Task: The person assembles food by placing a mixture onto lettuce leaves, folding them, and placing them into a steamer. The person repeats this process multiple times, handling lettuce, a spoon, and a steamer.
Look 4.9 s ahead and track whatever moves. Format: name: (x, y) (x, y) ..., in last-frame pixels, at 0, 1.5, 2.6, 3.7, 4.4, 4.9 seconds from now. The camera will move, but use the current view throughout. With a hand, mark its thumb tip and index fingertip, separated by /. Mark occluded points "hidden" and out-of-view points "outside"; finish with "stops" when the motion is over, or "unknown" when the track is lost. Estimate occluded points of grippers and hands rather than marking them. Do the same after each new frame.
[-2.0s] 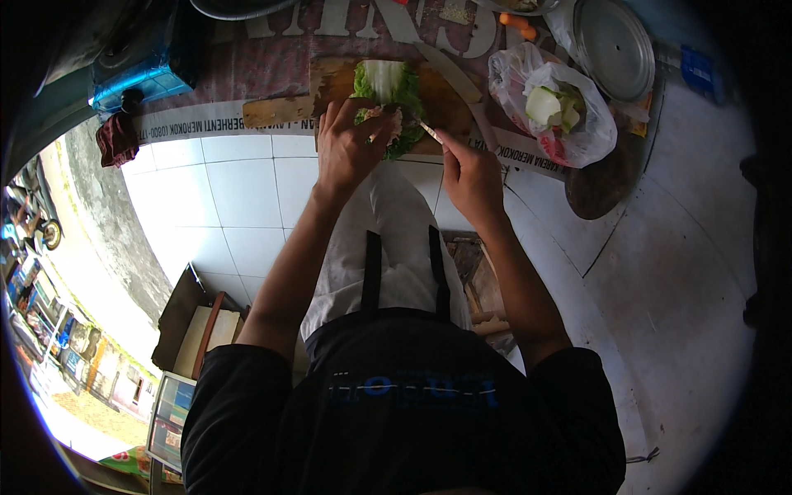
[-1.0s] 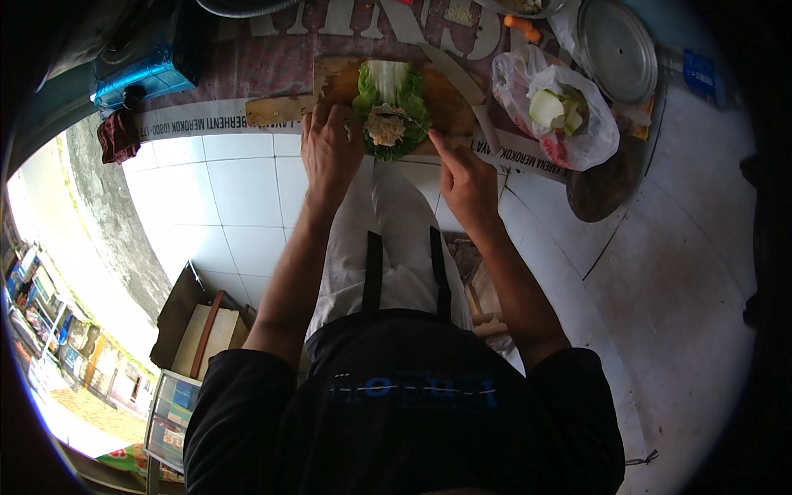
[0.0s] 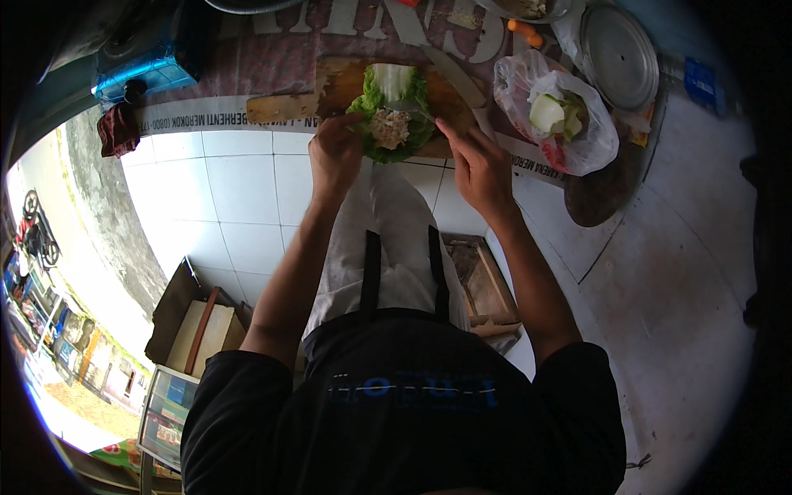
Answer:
metal spoon: (413, 109) (405, 137) (402, 129) (440, 140) (400, 132) (408, 127)
left hand: (355, 133)/(359, 120) (377, 147)/(355, 140) (362, 142)/(368, 132) (379, 150)/(385, 139) (367, 146)/(375, 137) (373, 151)/(377, 138)
right hand: (451, 146)/(435, 119) (451, 166)/(437, 144) (442, 171)/(427, 140) (459, 175)/(451, 147) (449, 174)/(428, 145) (455, 157)/(443, 138)

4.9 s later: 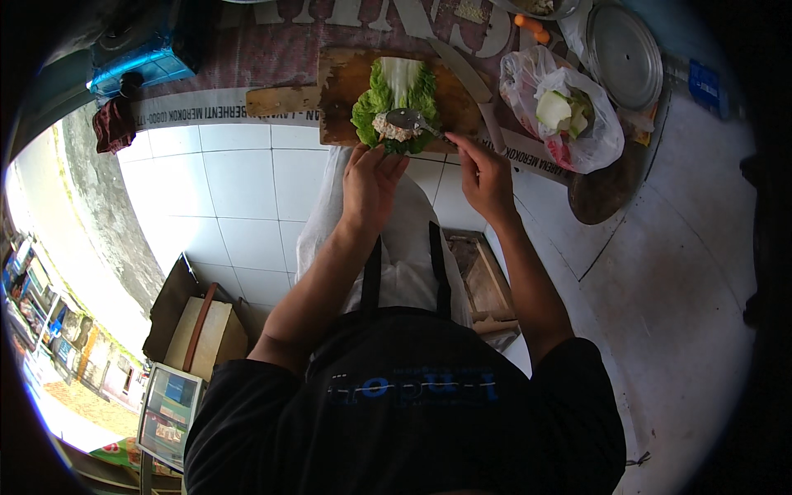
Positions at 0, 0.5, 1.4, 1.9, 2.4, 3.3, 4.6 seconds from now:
metal spoon: (412, 121) (440, 110) (428, 116) (581, 27) (547, 5) hidden hidden
left hand: (375, 146)/(380, 132) (377, 143)/(386, 133) (376, 142)/(385, 132) (381, 154)/(378, 131) (379, 143)/(372, 122) (383, 121)/(379, 115) (391, 131)/(389, 104)
right hand: (459, 152)/(448, 133) (478, 145)/(470, 128) (465, 151)/(460, 136) (586, 50)/(583, 36) (455, 120)/(459, 102) (417, 130)/(429, 119) (418, 128)/(419, 115)

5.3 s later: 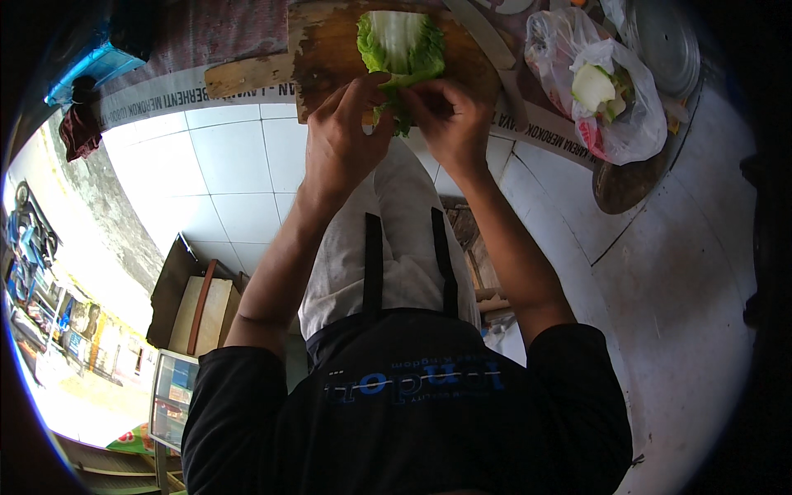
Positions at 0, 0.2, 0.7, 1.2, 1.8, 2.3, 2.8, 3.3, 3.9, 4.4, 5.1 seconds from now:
green lettuce leaf: (398, 67) (399, 65) (393, 64) (390, 63) (389, 69) (390, 64) (390, 64) (390, 60) (390, 58) (391, 54) (390, 48)
left hand: (388, 108)/(383, 77) (381, 110)/(372, 79) (383, 104)/(375, 78) (379, 98)/(375, 74) (381, 107)/(384, 83) (382, 105)/(391, 80) (364, 134)/(383, 118) (374, 125)/(379, 119) (373, 120)/(382, 108) (372, 117)/(381, 109) (373, 111)/(387, 96)
right hand: (403, 95)/(413, 92) (400, 96)/(408, 91) (398, 100)/(395, 85) (412, 98)/(401, 87) (402, 105)/(399, 87) (420, 117)/(393, 100) (420, 125)/(390, 104) (403, 123)/(390, 105) (399, 107)/(409, 96) (400, 101)/(403, 89) (393, 114)/(397, 87)

